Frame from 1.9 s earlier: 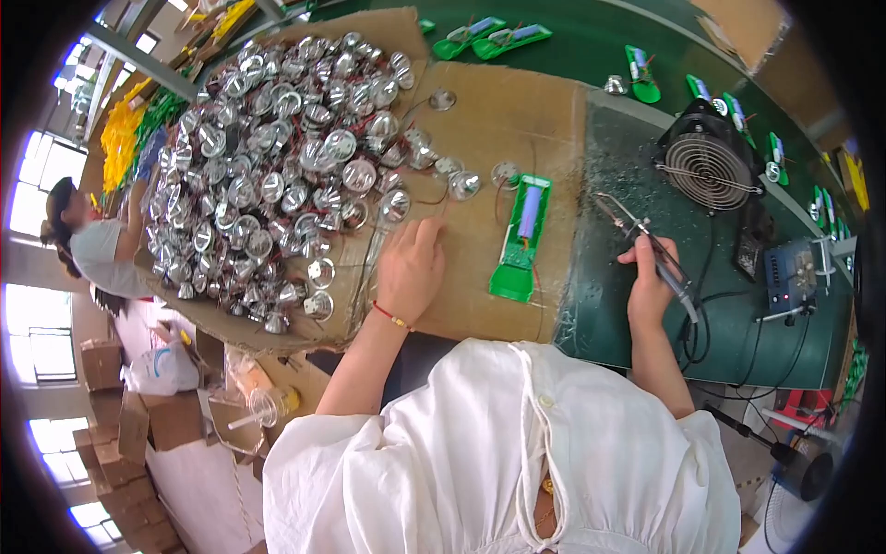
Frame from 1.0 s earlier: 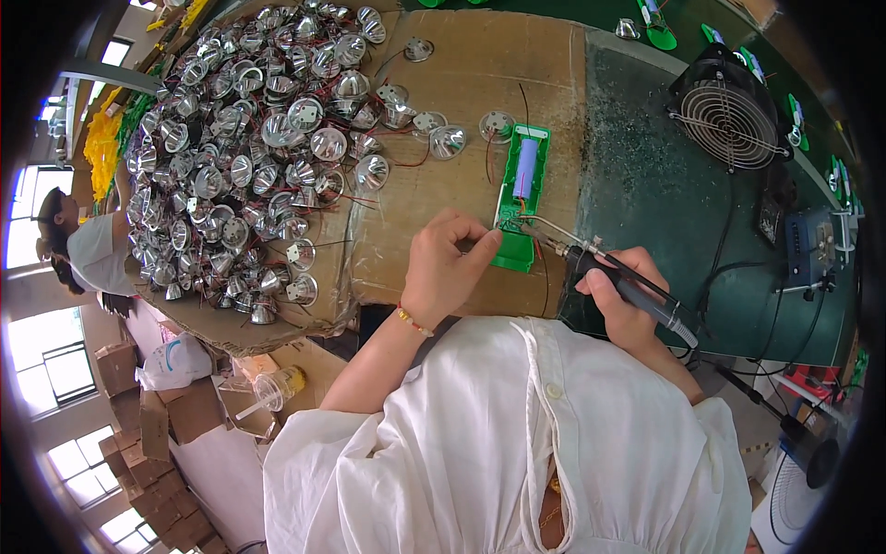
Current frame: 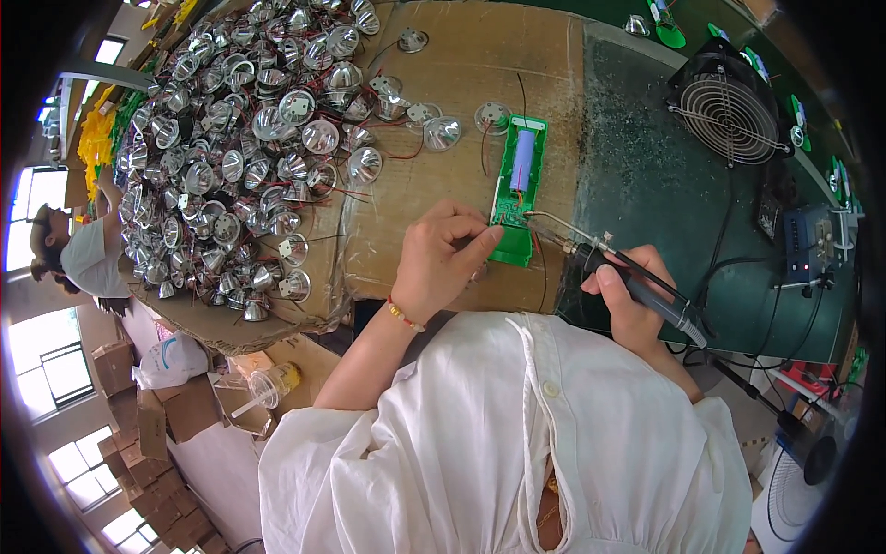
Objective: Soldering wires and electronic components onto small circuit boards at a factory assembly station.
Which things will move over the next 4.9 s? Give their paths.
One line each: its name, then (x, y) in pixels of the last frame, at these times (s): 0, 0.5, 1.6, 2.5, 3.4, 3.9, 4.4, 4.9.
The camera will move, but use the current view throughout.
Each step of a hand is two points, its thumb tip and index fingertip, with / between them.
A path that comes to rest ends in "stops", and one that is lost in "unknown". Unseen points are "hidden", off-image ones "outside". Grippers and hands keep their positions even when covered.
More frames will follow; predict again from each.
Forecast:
soldering iron: (634, 284) (628, 281) (690, 252) (677, 239) (668, 255) (648, 245) (642, 246) (653, 242)
green housing with battery and circuit board: (518, 190) (518, 190) (591, 90) (627, 4) stops
green housing with battery and circuit board: outside outside outside (535, 112) (540, 137) stops
silver LED reflector with wires: (478, 273) (488, 280) (545, 155) (601, 32) stops
silver LED reflector with wires: (491, 118) (491, 118) (491, 118) (491, 118) (472, 169) hidden hidden hidden
left hand: (494, 230)/(486, 232) (503, 237)/(493, 237) (562, 112)/(543, 119) (536, 181)/(511, 179) (480, 165)/(475, 152) (513, 179)/(507, 174) (518, 174)/(510, 173) (518, 172)/(509, 175)
right hand: (601, 267)/(608, 259) (599, 264)/(605, 260) (666, 223)/(669, 224) (655, 212)/(659, 213) (648, 231)/(649, 228) (616, 219)/(626, 215) (607, 217)/(617, 216) (620, 213)/(625, 210)

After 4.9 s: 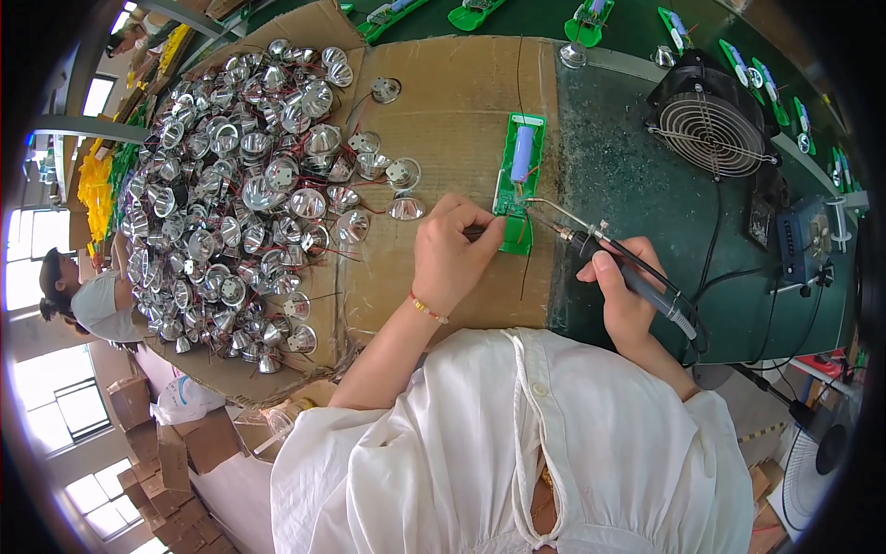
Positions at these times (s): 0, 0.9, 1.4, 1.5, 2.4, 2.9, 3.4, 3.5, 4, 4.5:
soldering iron: (634, 278) (632, 267) (645, 263) (658, 267) (643, 266) (649, 267) (652, 266) (664, 273) stops
green housing with battery and circuit board: (475, 11) (475, 11) (475, 11) (475, 11) (506, 7) (491, 159) stops
silver LED reflector with wires: (406, 208) (406, 208) (406, 208) (406, 208) (406, 208) hidden hidden hidden (419, 222) (437, 220)
left hand: (498, 220)/(490, 223) (497, 217)/(490, 225) (488, 218)/(480, 221) (473, 209)/(469, 212) (471, 29)/(463, 30) (451, 211)/(430, 188) (429, 234)/(419, 214) (444, 222)/(445, 205) (426, 225)/(400, 219) (459, 212)/(452, 199)
right hand: (600, 253)/(605, 249) (597, 241)/(600, 241) (618, 240)/(622, 238) (634, 244)/(638, 242) (612, 238)/(618, 237) (615, 234)/(621, 233) (625, 240)/(627, 238) (636, 240)/(637, 239) stops

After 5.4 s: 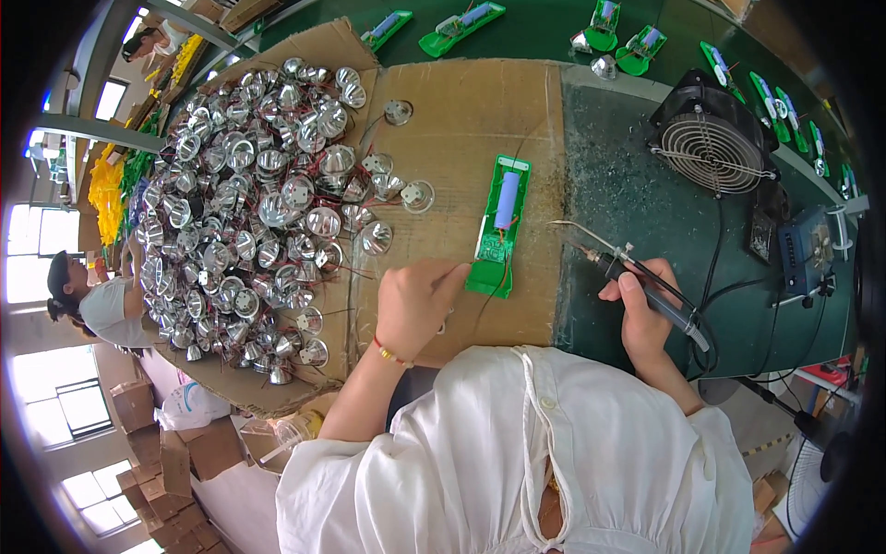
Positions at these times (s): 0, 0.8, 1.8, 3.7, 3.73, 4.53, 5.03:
soldering iron: (651, 294) (610, 311) (619, 310) (665, 287) (662, 285) (666, 279) (663, 276)
green housing with battery and circuit board: (498, 226) (498, 226) (498, 226) (564, 67) (571, 53) (616, 37) (616, 37)
silver LED reflector with wires: (440, 325) hidden (451, 305) (548, 120) (554, 96) (610, 59) (610, 59)
left hand: (465, 268)/(459, 273) (482, 272)/(480, 272) (464, 263)/(462, 264) (540, 85)/(526, 88) (540, 68)/(526, 67) (482, 155)/(433, 122) (481, 161)/(480, 141)
right hand: (624, 272)/(626, 268) (573, 294)/(580, 287) (583, 294)/(592, 285) (632, 257)/(639, 258) (631, 258)/(639, 259) (640, 253)/(645, 253) (639, 249)/(643, 249)

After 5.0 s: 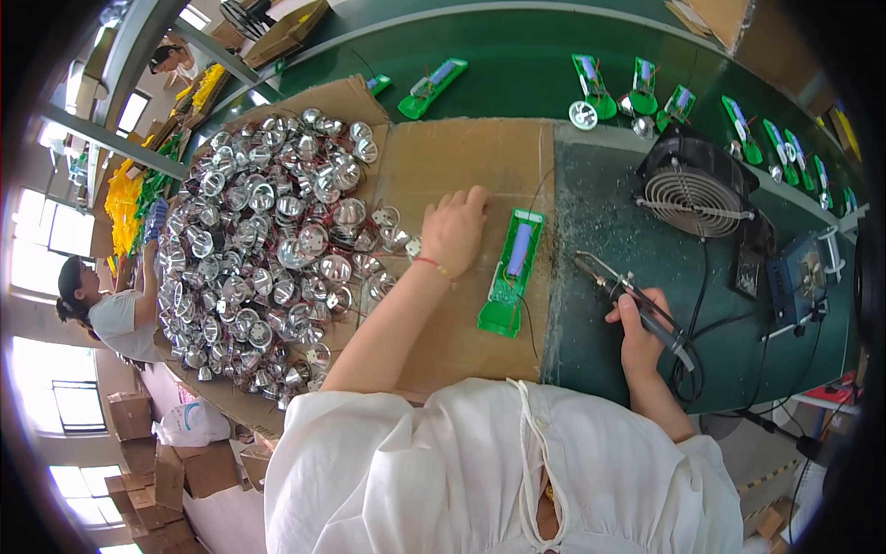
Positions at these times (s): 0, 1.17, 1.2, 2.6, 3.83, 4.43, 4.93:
soldering iron: (647, 317) (608, 351) (609, 350) (609, 343) (608, 342) (649, 327) (644, 328)
green housing with battery and circuit board: (512, 273) (512, 273) (512, 273) (512, 273) (512, 273) (548, 154) (593, 106)
green housing with battery and circuit board: (432, 87) (432, 87) (432, 87) (432, 87) (432, 87) (432, 87) (487, 99)
silver LED reflector with wires: hidden (477, 347) (476, 347) hidden hidden (523, 206) (552, 112)
left hand: (481, 215)/(480, 196) (491, 308)/(482, 310) (490, 308)/(482, 311) (489, 300)/(483, 305) (483, 295)/(478, 302) (531, 174)/(513, 170) (481, 138)/(469, 114)
right hand: (624, 294)/(628, 294) (576, 335)/(584, 331) (578, 334)/(587, 330) (578, 327)/(586, 323) (576, 326)/(584, 322) (625, 302)/(630, 302) (614, 303)/(620, 302)

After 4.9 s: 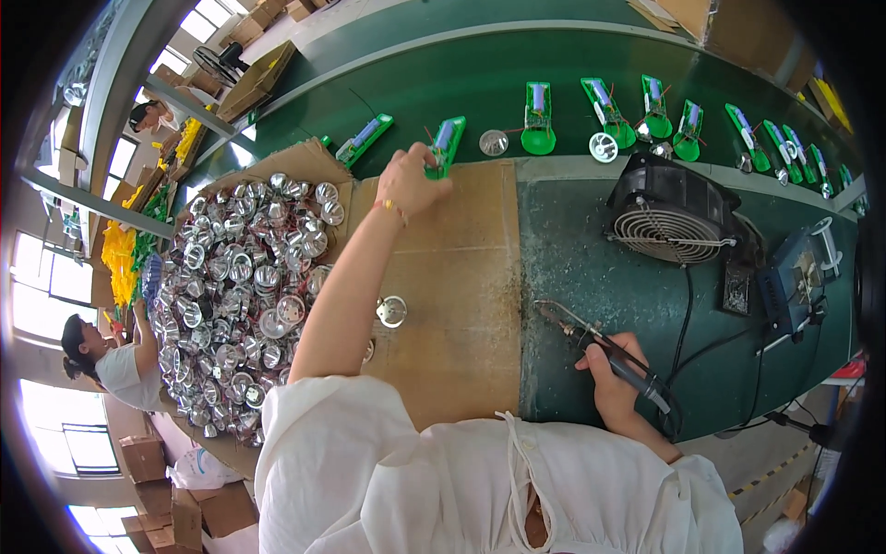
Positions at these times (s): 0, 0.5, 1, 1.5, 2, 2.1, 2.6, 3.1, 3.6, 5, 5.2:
soldering iron: (623, 367) (630, 362) (619, 394) (593, 407) (588, 406) (594, 405) (594, 407) (592, 404) (585, 402) (626, 368) (616, 367)
green housing with battery and circuit board: (443, 147) (481, 339) (481, 339) (481, 339) (481, 339) (481, 339) (481, 339) (481, 339) (481, 339) (497, 231) (506, 135)
green housing with battery and circuit board: (363, 140) (363, 140) (363, 140) (363, 140) (363, 140) (363, 140) (363, 140) (363, 140) (363, 140) (363, 140) (406, 131)
silver LED reflector with wires: (392, 312) (395, 308) (427, 361) (465, 420) (461, 420) (462, 419) (454, 411) (452, 415) (451, 420) (475, 298) (476, 162)
left hand: (443, 187)/(428, 163) (425, 309)/(394, 298) (433, 369)/(434, 356) (475, 381)/(469, 381) (478, 380)/(472, 383) (478, 380)/(472, 382) (463, 374)/(460, 378) (477, 393)/(471, 383) (474, 368)/(465, 376) (486, 254)/(474, 265) (443, 133)/(423, 124)
right hand: (589, 346)/(596, 343) (605, 339)/(607, 339) (592, 376)/(598, 371) (559, 397)/(569, 387) (555, 395)/(564, 387) (560, 393)/(570, 385) (563, 394)/(573, 386) (563, 393)/(571, 385) (554, 390)/(563, 384) (598, 348)/(605, 347) (588, 352)/(598, 350)

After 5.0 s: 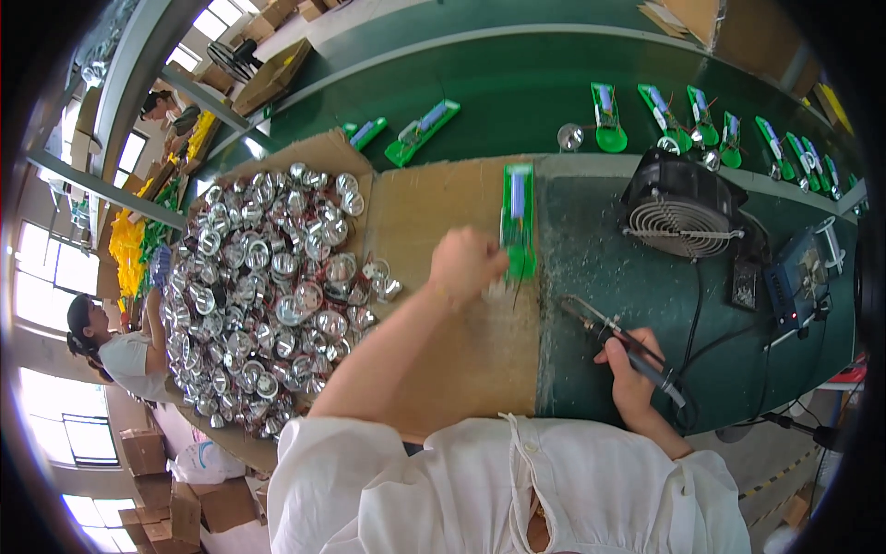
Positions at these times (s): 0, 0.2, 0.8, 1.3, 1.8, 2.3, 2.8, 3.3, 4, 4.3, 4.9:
soldering iron: (638, 360) (629, 360) (632, 360) (637, 366) (630, 369) (629, 371) (610, 384) (594, 388) (601, 385) (600, 385) (594, 379)
green housing with battery and circuit board: (518, 222) (528, 137) stops
green housing with battery and circuit board: (422, 132) (426, 127) (470, 256) (496, 307) stops
silver LED reflector with wires: (496, 287) (498, 159) stops
silver LED reflector with wires: (388, 288) (388, 288) (388, 288) (378, 276) (451, 325) (470, 317) hidden hidden hidden (471, 382) (474, 386)
left hand: (503, 248)/(491, 259) (461, 131)/(441, 121) (490, 304)/(453, 247) (407, 280)/(383, 282) (456, 304)/(445, 308) (461, 267)/(451, 283) (473, 337)/(469, 344) (489, 343)/(481, 345) (489, 340)/(481, 344) (480, 348)/(478, 348) (481, 347)/(476, 350)
right hand: (612, 340)/(618, 340) (602, 344)/(611, 343) (602, 342)/(612, 339) (611, 342)/(615, 339) (601, 351)/(610, 346) (600, 353)/(608, 348) (575, 373)/(588, 361) (557, 373)/(569, 366) (569, 372)/(578, 365) (568, 371)/(578, 364) (561, 368)/(570, 359)

